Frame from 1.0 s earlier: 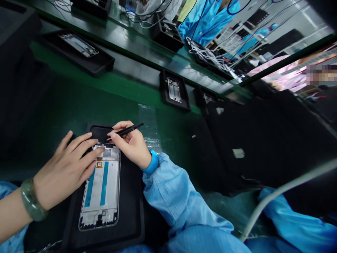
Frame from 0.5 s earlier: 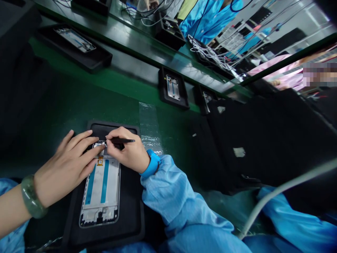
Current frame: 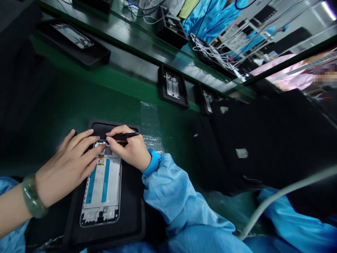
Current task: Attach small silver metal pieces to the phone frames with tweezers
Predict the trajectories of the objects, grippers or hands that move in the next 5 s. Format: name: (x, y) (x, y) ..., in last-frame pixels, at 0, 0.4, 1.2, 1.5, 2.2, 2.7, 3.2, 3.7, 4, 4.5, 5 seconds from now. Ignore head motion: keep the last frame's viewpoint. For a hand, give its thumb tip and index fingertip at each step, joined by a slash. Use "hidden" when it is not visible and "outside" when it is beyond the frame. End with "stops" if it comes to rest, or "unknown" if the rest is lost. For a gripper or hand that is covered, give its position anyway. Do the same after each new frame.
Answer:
black tweezers: (124, 136) (121, 136) (119, 141) (122, 128) (162, 91) (161, 103) outside (175, 152) (170, 151) (170, 153) (171, 154)
black foam tray with phone frame: (173, 86) (173, 86) (173, 86) (173, 86) (167, 77) (166, 85) (107, 184) (110, 180) stops
left hand: (97, 159)/(104, 146) (97, 160)/(104, 146) (96, 159)/(103, 145) (96, 159)/(105, 149) (90, 150)/(94, 132) (89, 149)/(93, 132) (82, 136)/(84, 115) (132, 182)/(139, 164) (146, 188)/(148, 172) (145, 187)/(149, 171) (151, 164)/(151, 158)
right hand: (109, 138)/(108, 138) (107, 138)/(106, 137) (110, 139)/(107, 140) (128, 129)/(123, 123) (160, 94)/(161, 90) (162, 103)/(160, 99) (105, 247)/(101, 226) (163, 149)/(164, 149) (157, 149)/(159, 151) (156, 150)/(159, 153) (162, 149)/(162, 153)

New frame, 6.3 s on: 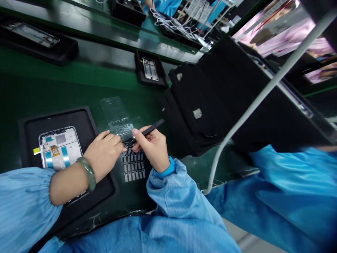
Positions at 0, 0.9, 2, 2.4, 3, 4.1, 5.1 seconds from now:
black tweezers: (146, 131) (141, 133) (94, 124) (82, 108) (68, 111) stops
small silver metal piece: hidden hidden (63, 153) (57, 130) (49, 130) stops
left hand: (125, 148)/(122, 149) (125, 149)/(124, 149) (69, 152)/(71, 162) (51, 151)/(59, 152) (55, 154)/(53, 142) (55, 152)/(58, 136) (57, 151)/(56, 135)
right hand: (132, 129)/(137, 134) (130, 131)/(133, 133) (66, 134)/(76, 131) (60, 109)/(70, 113) (46, 115)/(60, 117) (47, 121)/(59, 120) (49, 120)/(54, 116)

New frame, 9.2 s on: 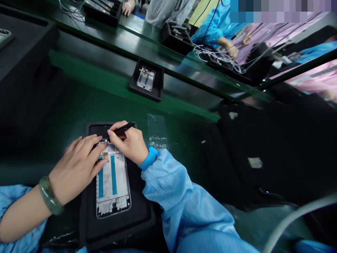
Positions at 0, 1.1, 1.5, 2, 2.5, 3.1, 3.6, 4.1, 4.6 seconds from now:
black tweezers: (120, 130) (135, 65) (143, 90) (154, 125) (164, 193) (173, 182) (171, 181) (165, 183) (179, 187)
black foam tray with phone frame: (146, 79) (143, 70) (140, 76) (143, 101) (108, 181) stops
clear sheet of silver metal pieces: (157, 134) (157, 134) (157, 134) (157, 134) (164, 177) (160, 174) (154, 168) (153, 171) (165, 179)
left hand: (104, 159)/(106, 144) (95, 148)/(100, 136) (99, 153)/(102, 140) (97, 147)/(98, 131) (92, 118)/(90, 108) (97, 73)/(97, 74) unknown
right hand: (109, 132)/(108, 132) (132, 68)/(133, 73) (145, 96)/(147, 91) (154, 127)/(153, 122) (157, 195)/(153, 182) (166, 184)/(165, 166) (159, 185)/(160, 163) (158, 185)/(157, 171) (169, 183)/(168, 177)

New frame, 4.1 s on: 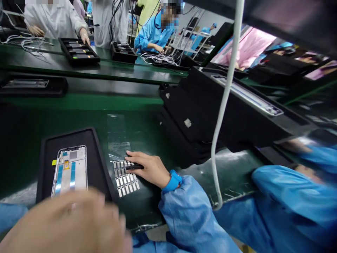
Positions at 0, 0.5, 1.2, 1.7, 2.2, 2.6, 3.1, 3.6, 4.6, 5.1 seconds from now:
black tweezers: (134, 167) (138, 162) (141, 161) (142, 158) (140, 149) (169, 126) (155, 156) (164, 142) (85, 134) (81, 139)
clear sheet of silver metal pieces: (122, 160) (127, 161) (126, 166) (126, 167) (134, 165) (130, 164) (118, 133) stops
small silver metal piece: hidden hidden hidden hidden hidden hidden (138, 163) (143, 149) (65, 146) (65, 153)
left hand: (101, 181)/(104, 170) (126, 168)/(125, 156) (124, 159)/(124, 162) (125, 161)/(125, 160) (125, 187)/(136, 169) (131, 182)/(128, 159) (134, 181)/(139, 170) (132, 176)/(137, 165) (70, 175)/(69, 159) (66, 175)/(67, 161)
right hand: (128, 170)/(125, 159) (129, 162)/(129, 158) (126, 161)/(130, 166) (127, 162)/(126, 162) (135, 151)/(131, 141) (161, 124)/(152, 128) (143, 154)/(147, 156) (151, 139)/(151, 130) (70, 134)/(77, 135) (64, 142)/(72, 143)

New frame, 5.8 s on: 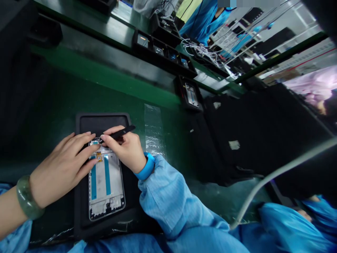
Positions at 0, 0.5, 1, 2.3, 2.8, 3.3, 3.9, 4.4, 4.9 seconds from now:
black tweezers: (119, 134) (125, 137) (123, 124) (117, 127) (117, 129) (116, 130) stops
right hand: (102, 136)/(103, 135) (107, 136)/(106, 134) (106, 124)/(110, 122) (101, 130)/(103, 129) (102, 131)/(104, 130) (101, 132)/(101, 132) (102, 133)/(102, 132) (100, 133)/(101, 132) (103, 132)/(103, 132)

